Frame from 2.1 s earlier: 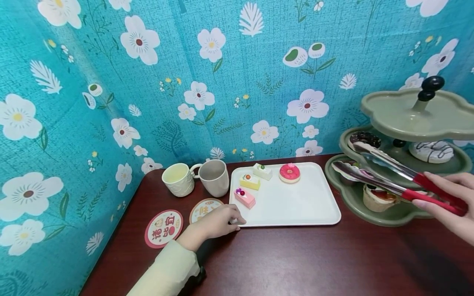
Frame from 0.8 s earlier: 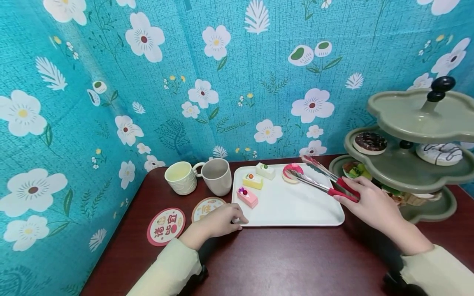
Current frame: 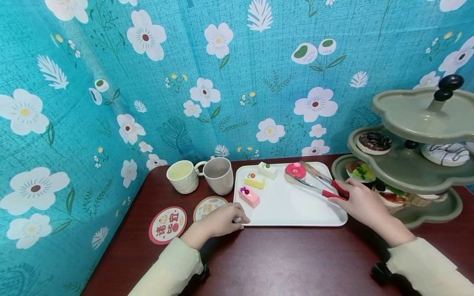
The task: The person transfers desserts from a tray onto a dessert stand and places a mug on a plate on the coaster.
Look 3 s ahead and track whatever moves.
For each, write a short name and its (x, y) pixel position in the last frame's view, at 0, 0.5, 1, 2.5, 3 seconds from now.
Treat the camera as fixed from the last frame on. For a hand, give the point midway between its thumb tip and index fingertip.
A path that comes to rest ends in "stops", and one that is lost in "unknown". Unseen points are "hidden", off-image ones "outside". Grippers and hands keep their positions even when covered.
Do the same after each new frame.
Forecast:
red-handled metal tongs: (320, 184) (317, 184) (316, 184) (328, 193) (344, 192)
pink frosted donut: (295, 172) (294, 173) (293, 174) (292, 179) (306, 176)
right hand: (338, 191) (334, 192) (332, 192) (345, 198) (366, 200)

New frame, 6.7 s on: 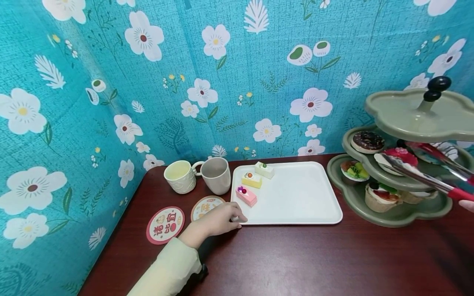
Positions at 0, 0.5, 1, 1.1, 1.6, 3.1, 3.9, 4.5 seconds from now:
red-handled metal tongs: hidden hidden (385, 184) (377, 186) (334, 195) (273, 205) (266, 204) (268, 205)

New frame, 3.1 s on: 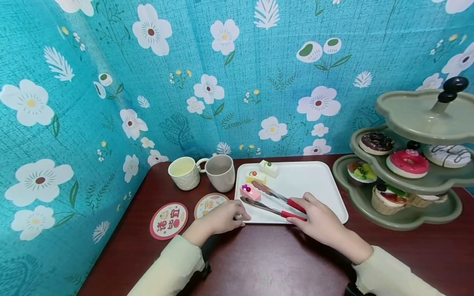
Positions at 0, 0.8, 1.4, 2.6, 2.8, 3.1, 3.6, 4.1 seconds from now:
red-handled metal tongs: (278, 205) (271, 203) (273, 204) (294, 198) (302, 196) (313, 191) (332, 182) (352, 170)
pink cake slice: (251, 193) (252, 193) (252, 193) (271, 188) (278, 186) (288, 179) (306, 168) (323, 154)
right hand: (294, 211) (285, 208) (287, 207) (310, 203) (318, 201) (331, 198) (354, 190) (377, 181)

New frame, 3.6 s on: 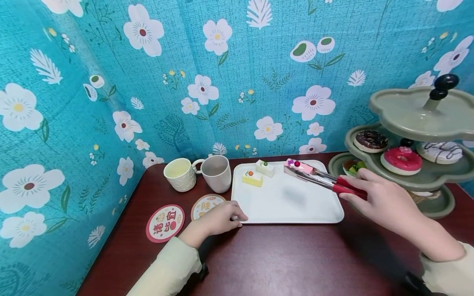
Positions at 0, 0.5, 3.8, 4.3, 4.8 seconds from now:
red-handled metal tongs: (327, 182) (347, 169) hidden hidden hidden
pink cake slice: (301, 168) (318, 154) hidden (407, 106) (407, 106)
right hand: (349, 189) (371, 180) unknown

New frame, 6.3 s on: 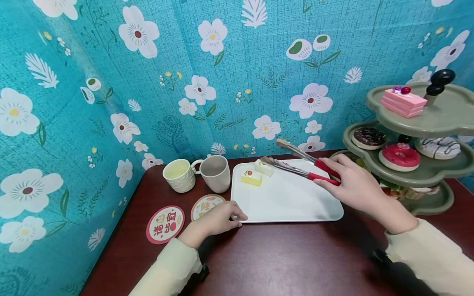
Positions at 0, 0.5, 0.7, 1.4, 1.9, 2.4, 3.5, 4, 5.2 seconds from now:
red-handled metal tongs: (307, 167) (292, 175) (287, 179) (279, 184) (273, 185) (272, 185) (273, 183) (279, 181) (310, 173)
yellow cake slice: (252, 178) (252, 178) (252, 178) (252, 178) (252, 178) (251, 179) (250, 179) (256, 176) (283, 165)
right hand: (324, 171) (306, 178) (301, 181) (292, 187) (287, 189) (287, 189) (287, 186) (294, 185) (328, 179)

